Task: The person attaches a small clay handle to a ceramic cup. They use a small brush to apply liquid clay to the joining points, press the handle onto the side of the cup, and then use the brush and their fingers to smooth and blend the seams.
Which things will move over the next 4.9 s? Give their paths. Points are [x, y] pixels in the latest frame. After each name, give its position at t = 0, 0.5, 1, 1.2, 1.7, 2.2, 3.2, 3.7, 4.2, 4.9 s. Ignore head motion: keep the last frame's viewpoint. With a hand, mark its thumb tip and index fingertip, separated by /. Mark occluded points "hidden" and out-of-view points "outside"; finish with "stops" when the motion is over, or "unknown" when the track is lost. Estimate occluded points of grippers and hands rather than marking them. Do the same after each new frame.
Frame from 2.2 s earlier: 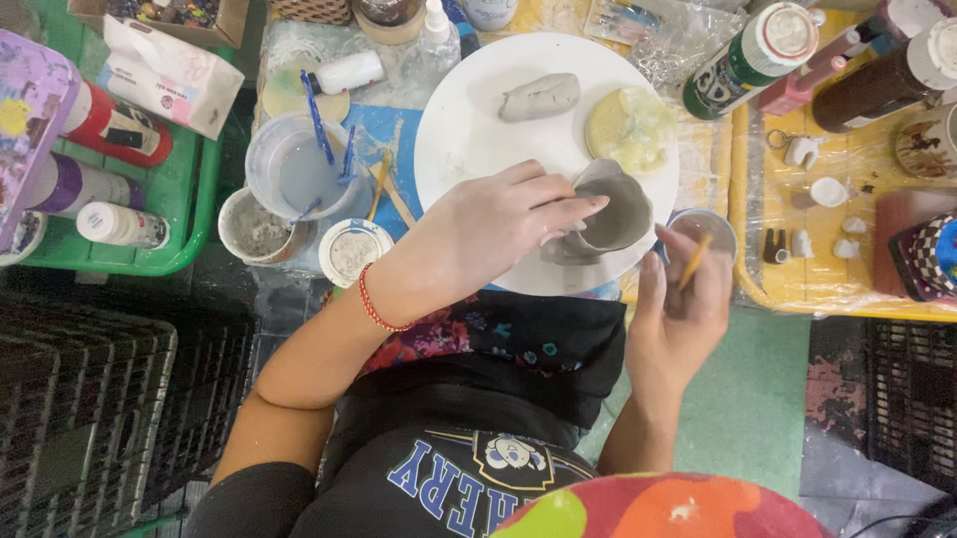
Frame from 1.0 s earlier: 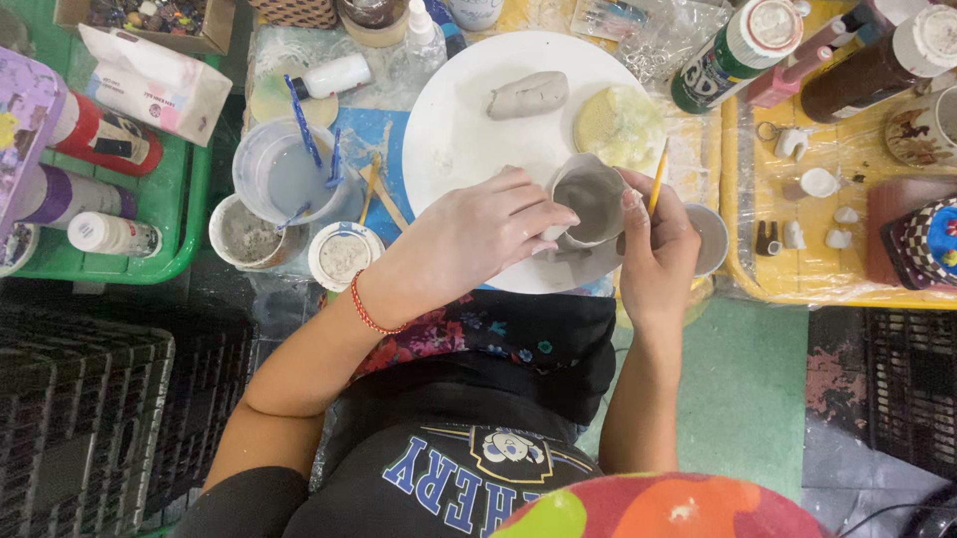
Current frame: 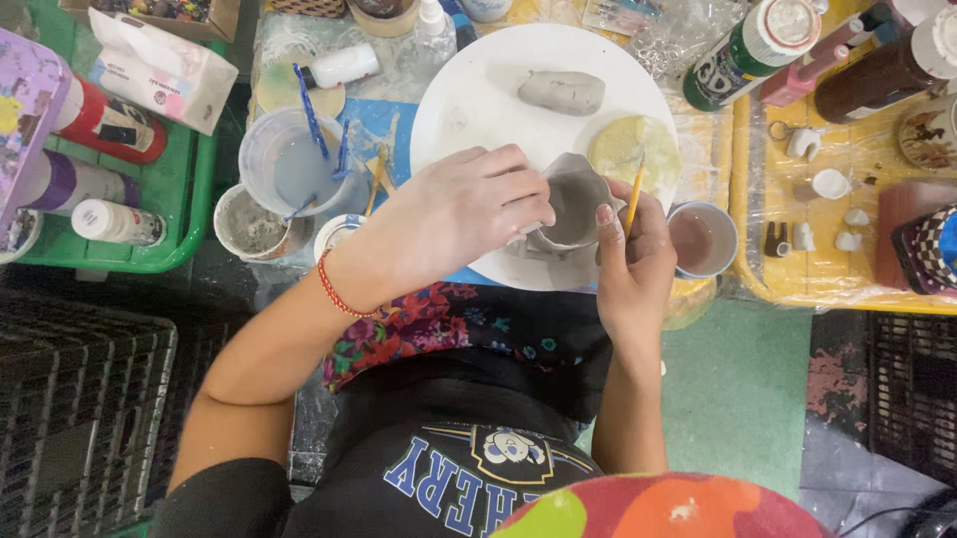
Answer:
small yellow paintbrush: [634, 194] [629, 194] [629, 195] [629, 196] [628, 195] [625, 195] [537, 260] stops
left hand: [511, 231]/[540, 217] [506, 228]/[529, 215] [509, 229]/[524, 218] [505, 240]/[529, 224] [508, 243]/[532, 227] [506, 236]/[526, 221] [496, 236]/[539, 197] [488, 241]/[516, 212] [494, 240]/[522, 220] [499, 237]/[523, 218]
right hand: [602, 212]/[607, 186] [596, 214]/[604, 185] [595, 213]/[603, 187] [595, 215]/[604, 188] [595, 216]/[604, 186] [595, 214]/[602, 186] [514, 239]/[544, 217] [512, 243]/[543, 225] stops

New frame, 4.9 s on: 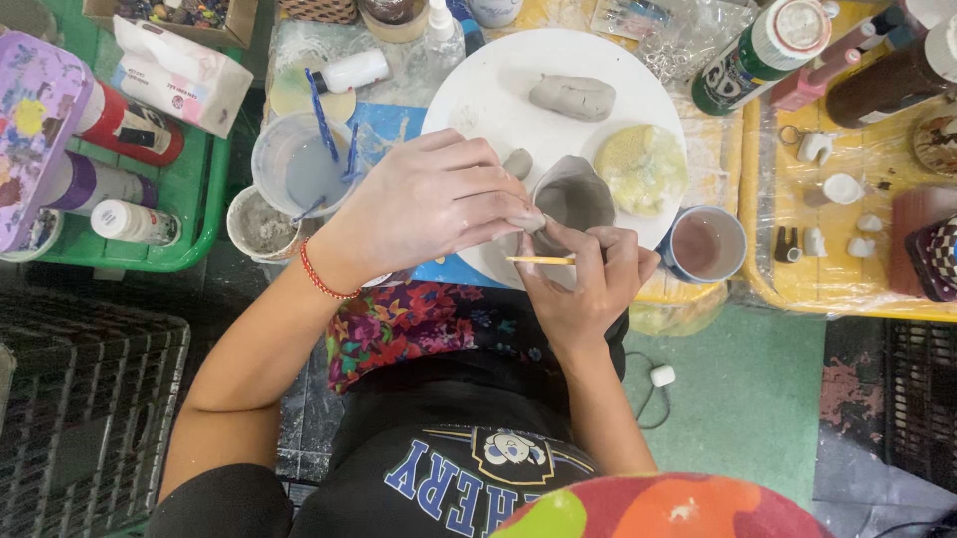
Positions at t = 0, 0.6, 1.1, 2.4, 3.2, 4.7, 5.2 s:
small yellow paintbrush: [546, 260] [546, 258] [548, 260] [549, 260] [551, 260] [772, 270] [750, 265]
small clay handle: [528, 223] [525, 219] [525, 218] [525, 215] [526, 214] [522, 206] [511, 197]
left hand: [506, 234]/[529, 215] [507, 237]/[534, 213] [496, 231]/[509, 206] [492, 220]/[511, 203] [475, 219]/[503, 207] [539, 235]/[530, 196] [520, 219]/[518, 181]
right hand: [523, 238]/[554, 223] [523, 240]/[556, 224] [526, 239]/[557, 225] [526, 237]/[554, 222] [527, 235]/[557, 222] [774, 277]/[779, 267] [773, 276]/[769, 279]

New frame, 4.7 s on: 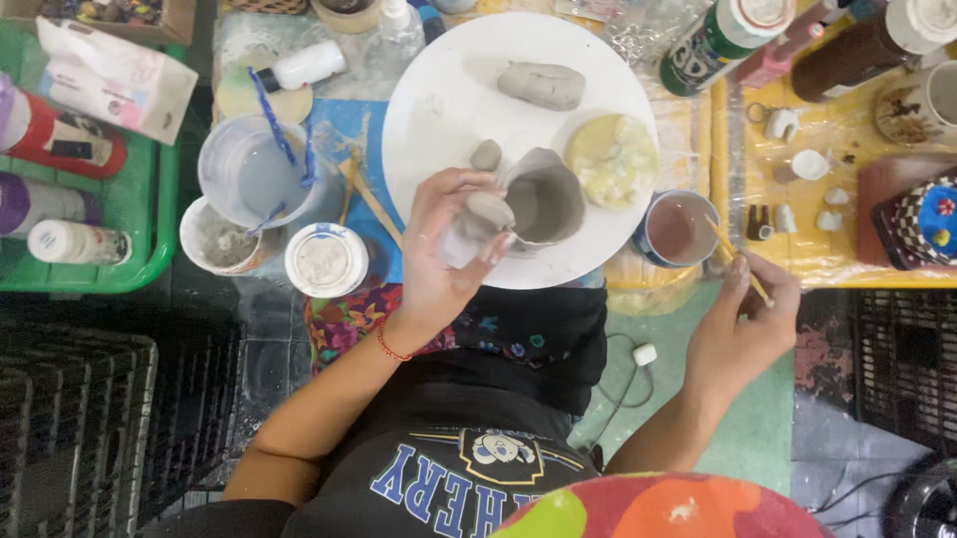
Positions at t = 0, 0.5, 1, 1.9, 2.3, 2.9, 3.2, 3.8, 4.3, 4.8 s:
small yellow paintbrush: [739, 260] [718, 257] [564, 240] [562, 238] [561, 238] [549, 245] [541, 253] [551, 244] [562, 225] [576, 219]
small clay handle: [489, 209] [477, 201] [471, 199] [472, 200] stops
left hand: [508, 238]/[496, 199] [487, 223]/[483, 183] [478, 227]/[477, 199] [481, 227]/[478, 193] [480, 227]/[478, 190] [481, 230]/[478, 190] [482, 230]/[478, 190] [480, 232]/[476, 193] [482, 233]/[485, 202] [481, 232]/[484, 200]
right hand: [740, 266]/[745, 257] [740, 267]/[736, 269] [580, 241]/[593, 240] [574, 239]/[588, 241] [570, 241]/[583, 242] [558, 258]/[572, 259] [545, 262]/[561, 266] [562, 252]/[573, 256] [571, 228]/[588, 230] [592, 219]/[601, 228]

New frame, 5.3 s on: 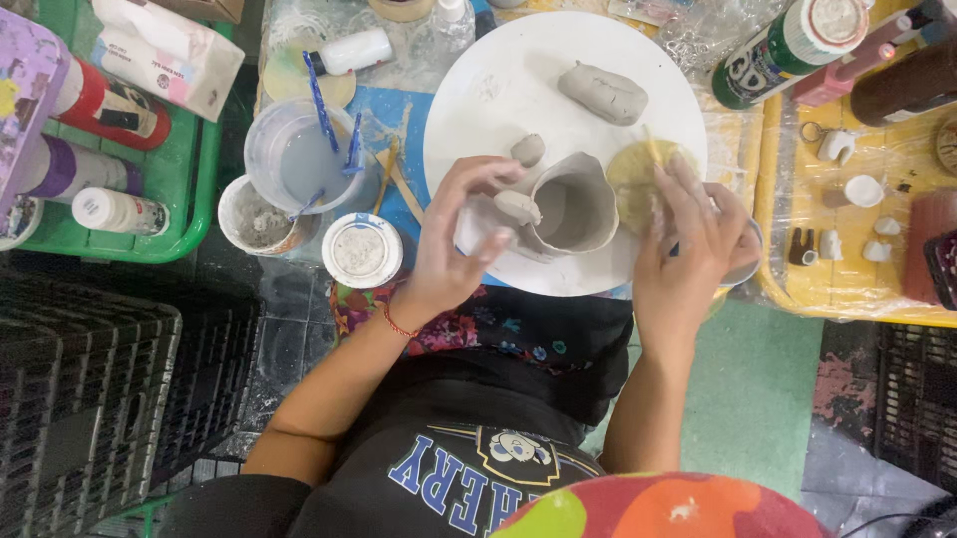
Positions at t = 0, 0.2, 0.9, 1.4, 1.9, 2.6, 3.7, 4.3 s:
dark jar with white lid: [362, 250] [362, 250] [362, 250] [357, 247] [442, 225] [425, 131] [366, 58] [375, 69]
clear plastic water cup with blue brushes: [305, 157] [305, 157] [305, 157] [305, 157] [305, 157] [308, 151] [252, 124] [189, 109]
left hand: [512, 231]/[510, 172] [456, 255]/[467, 191] [293, 274]/[346, 212] [296, 261]/[280, 234] [291, 251]/[275, 237] [356, 187]/[229, 108] [304, 166]/[168, 85] [250, 149]/[108, 79]
right hand: [652, 212]/[659, 174] [666, 232]/[682, 196] [424, 276]/[405, 212] [353, 285]/[373, 199] [403, 264]/[486, 182] [386, 162]/[468, 104] [355, 110]/[382, 24] [344, 195]/[328, 172]

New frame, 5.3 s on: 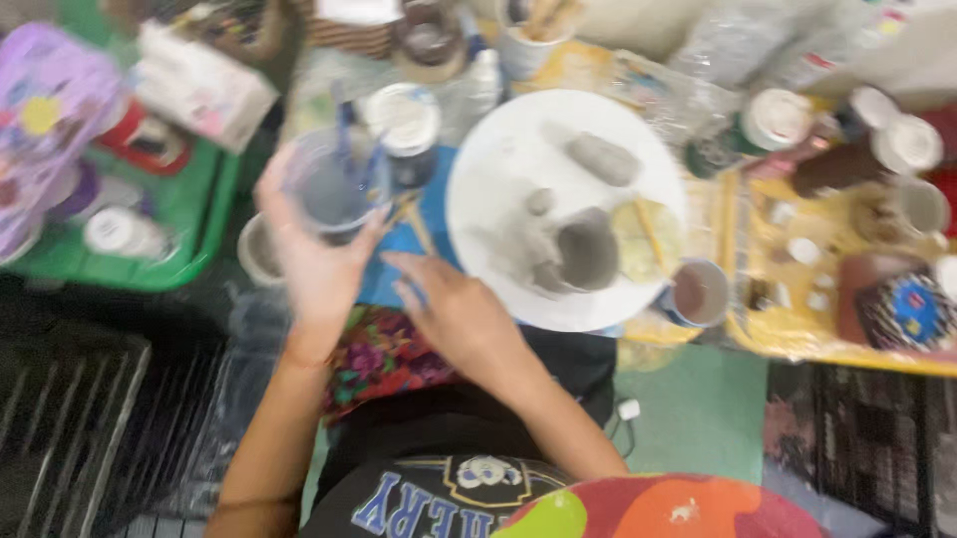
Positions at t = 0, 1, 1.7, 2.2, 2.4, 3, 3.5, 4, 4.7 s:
small yellow paintbrush: [649, 233] [649, 233] [649, 233] [649, 233] [649, 233] [629, 211] [679, 193] [729, 175] [729, 175]
left hand: [384, 217]/[293, 152] [525, 121]/[547, 105] [502, 137]/[527, 139] [499, 142]/[520, 138] [497, 140]/[517, 138] [511, 135]/[532, 138] [534, 132]/[553, 144] [555, 136]/[564, 158] [549, 156]/[555, 168]
right hand: [398, 292]/[388, 257] [699, 173]/[698, 162] [601, 95]/[609, 86] [585, 20]/[578, 11] [559, 87]/[561, 85] [622, 206]/[641, 198] [706, 200]/[707, 196] [713, 245]/[717, 228] [670, 318]/[726, 236]

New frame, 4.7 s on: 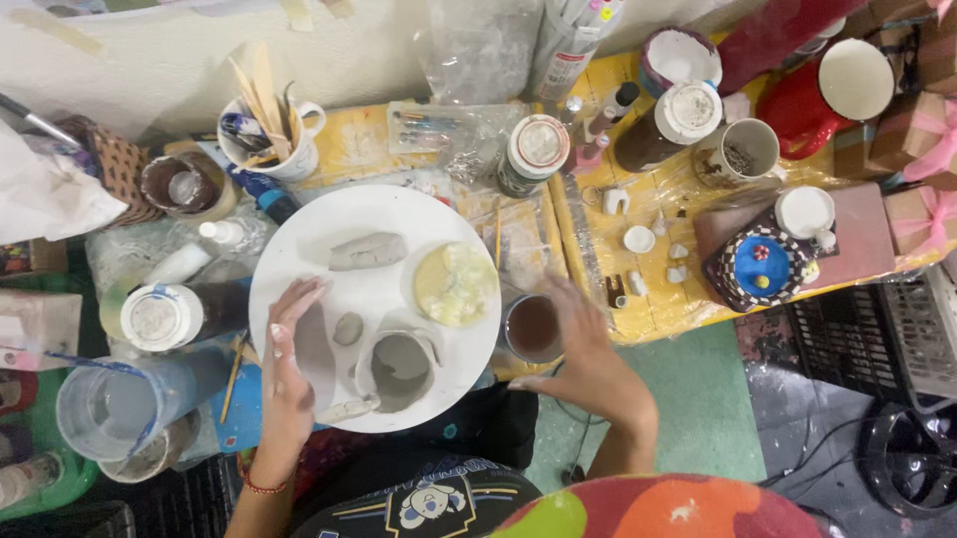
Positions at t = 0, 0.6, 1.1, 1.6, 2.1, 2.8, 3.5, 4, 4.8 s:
left hand: [272, 326]/[325, 291] [289, 327]/[343, 290] [271, 350]/[335, 318] [242, 361]/[288, 326] [231, 363]/[281, 328] [266, 436]/[268, 390] [58, 515]/[27, 509] [16, 416]/outside [12, 428]/outside
right hand: [517, 384]/[545, 280] [526, 329]/[532, 305] [318, 211]/[325, 187] [203, 170]/[200, 165] [236, 224]/[195, 163] [482, 331]/[468, 287] [116, 429]/[88, 428] [92, 391]/[74, 383] [74, 382]/[57, 386]

